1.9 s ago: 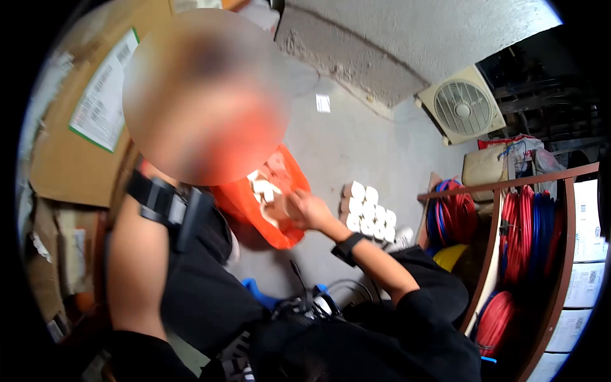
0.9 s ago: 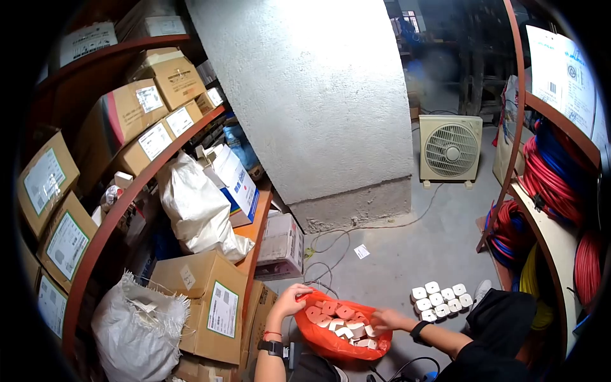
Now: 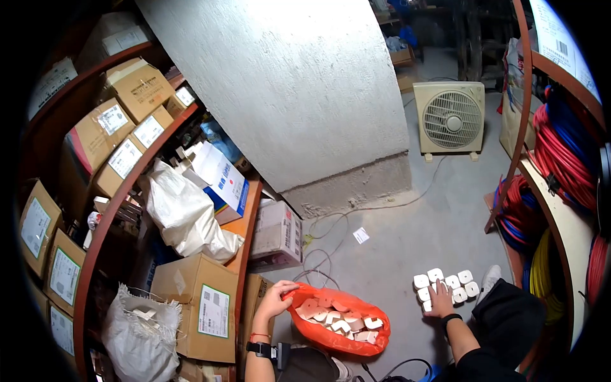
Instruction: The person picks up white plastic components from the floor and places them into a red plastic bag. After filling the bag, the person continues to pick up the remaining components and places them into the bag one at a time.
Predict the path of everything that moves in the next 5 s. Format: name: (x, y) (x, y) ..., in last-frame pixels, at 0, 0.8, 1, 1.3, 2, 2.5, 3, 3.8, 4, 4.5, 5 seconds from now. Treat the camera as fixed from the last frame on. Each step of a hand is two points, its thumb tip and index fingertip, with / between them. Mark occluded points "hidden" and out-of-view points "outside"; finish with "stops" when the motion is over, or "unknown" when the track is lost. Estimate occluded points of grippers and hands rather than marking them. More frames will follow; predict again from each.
red plastic bag: (338, 321) (340, 320) (338, 319) (333, 319) (312, 325) (315, 321) (314, 321) (303, 328) (307, 324) (315, 315) (314, 316)
white plastic component: (428, 307) (427, 306) (426, 307) (419, 311) (351, 334) (335, 333) (333, 333) (326, 338) (328, 337) (335, 328) (334, 329)
white plastic component: (424, 294) (424, 294) (424, 294) (424, 294) (424, 294) (422, 296) (415, 307) (327, 319) (313, 321) hidden hidden
left hand: (290, 299)/(298, 287) (286, 300)/(294, 288) (286, 299)/(294, 289) (282, 300)/(291, 289) (279, 303)/(288, 292) stops
right hand: (425, 315)/(430, 287) (428, 314)/(434, 295) (428, 313)/(432, 297) (419, 319)/(423, 298) (356, 339)/(349, 322) (421, 307)/(429, 291) (412, 312)/(421, 297) (325, 320)/(324, 311) (383, 297)/(380, 284) (414, 291)/(424, 268) (413, 293)/(419, 278)

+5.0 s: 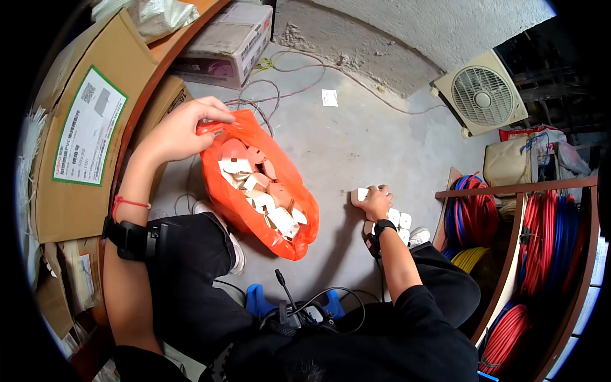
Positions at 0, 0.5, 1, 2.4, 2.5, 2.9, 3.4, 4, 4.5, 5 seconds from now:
red plastic bag: (258, 186) (246, 194) (228, 205) (285, 193) (286, 194) (289, 193) (286, 191) (282, 192) (251, 197) (231, 208)
white plastic component: (283, 221) (271, 231) (257, 238) (295, 216) (297, 216) (299, 215) (298, 212) (295, 214) (272, 227) (250, 226)
pair of white plastic components: (366, 197) (323, 177) (264, 178) hidden hidden hidden hidden hidden hidden hidden
pair of white plastic components: (404, 228) (404, 228) (404, 228) (404, 228) (404, 228) (404, 228) (404, 226) (408, 224) (266, 187) (260, 156)
left hand: (205, 137)/(231, 122) (209, 134)/(234, 120) (206, 141)/(229, 125) (215, 124)/(241, 108) (216, 125)/(242, 110) (228, 130)/(239, 110) (219, 128)/(239, 111) (215, 127)/(242, 111) (215, 126)/(241, 111) (216, 133)/(241, 118)
right hand: (357, 202)/(370, 190) (323, 195)/(328, 164) (261, 195)/(273, 168) (373, 234)/(410, 224) (372, 232)/(410, 225) (372, 234)/(410, 225) (397, 248)/(407, 211) (406, 234)/(417, 209) (279, 209)/(263, 153) (265, 188)/(269, 144)

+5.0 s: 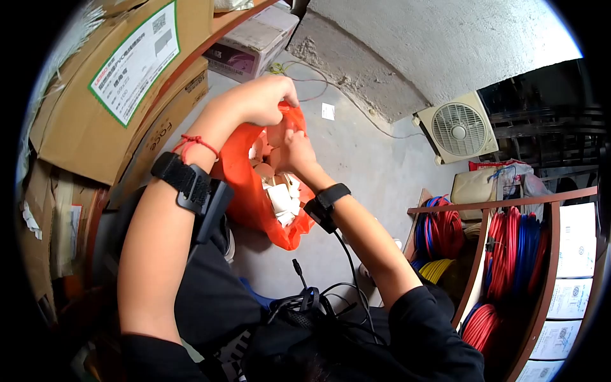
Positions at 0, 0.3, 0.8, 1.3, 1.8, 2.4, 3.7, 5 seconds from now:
red plastic bag: (264, 180) (265, 179) (292, 175) (311, 176) (307, 175) (283, 184) (270, 185) (305, 178)
white plastic component: (280, 199) (280, 199) (300, 200) (319, 200) (313, 200) hidden (287, 198) (315, 197)
pair of white plastic components: (372, 229) (372, 229) (372, 229) (369, 230) (375, 230) (290, 179) (249, 186) (284, 173)
left hand: (271, 109)/(291, 104) (275, 109)/(295, 104) (273, 109)/(293, 104) (284, 112)/(301, 105) (276, 109)/(295, 102) (253, 130)/(273, 125) (251, 127)/(273, 116) (269, 115)/(284, 103)
right hand: (279, 175)/(289, 137) (269, 172)/(276, 145) (368, 207)/(373, 183) (364, 243)/(376, 215) (369, 240)/(385, 216) (296, 202)/(295, 146) (255, 208)/(246, 183) (353, 243)/(354, 220)

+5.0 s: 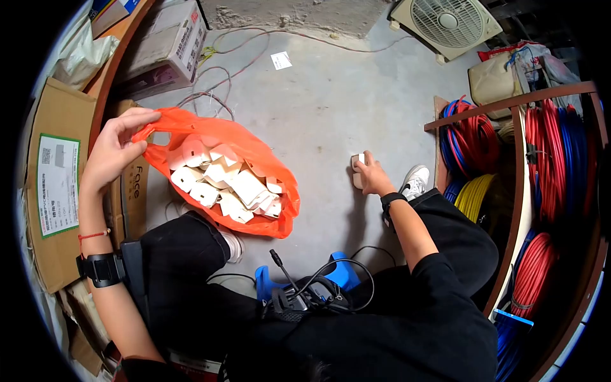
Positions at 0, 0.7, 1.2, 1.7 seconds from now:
red plastic bag: (226, 174) (200, 194) (187, 206) (214, 187)
pair of white plastic components: (359, 170) (223, 184) (202, 179) (199, 188)
right hand: (365, 191)/(356, 166) (240, 214)/(202, 184) (222, 197)/(176, 175) (289, 218)/(289, 202)

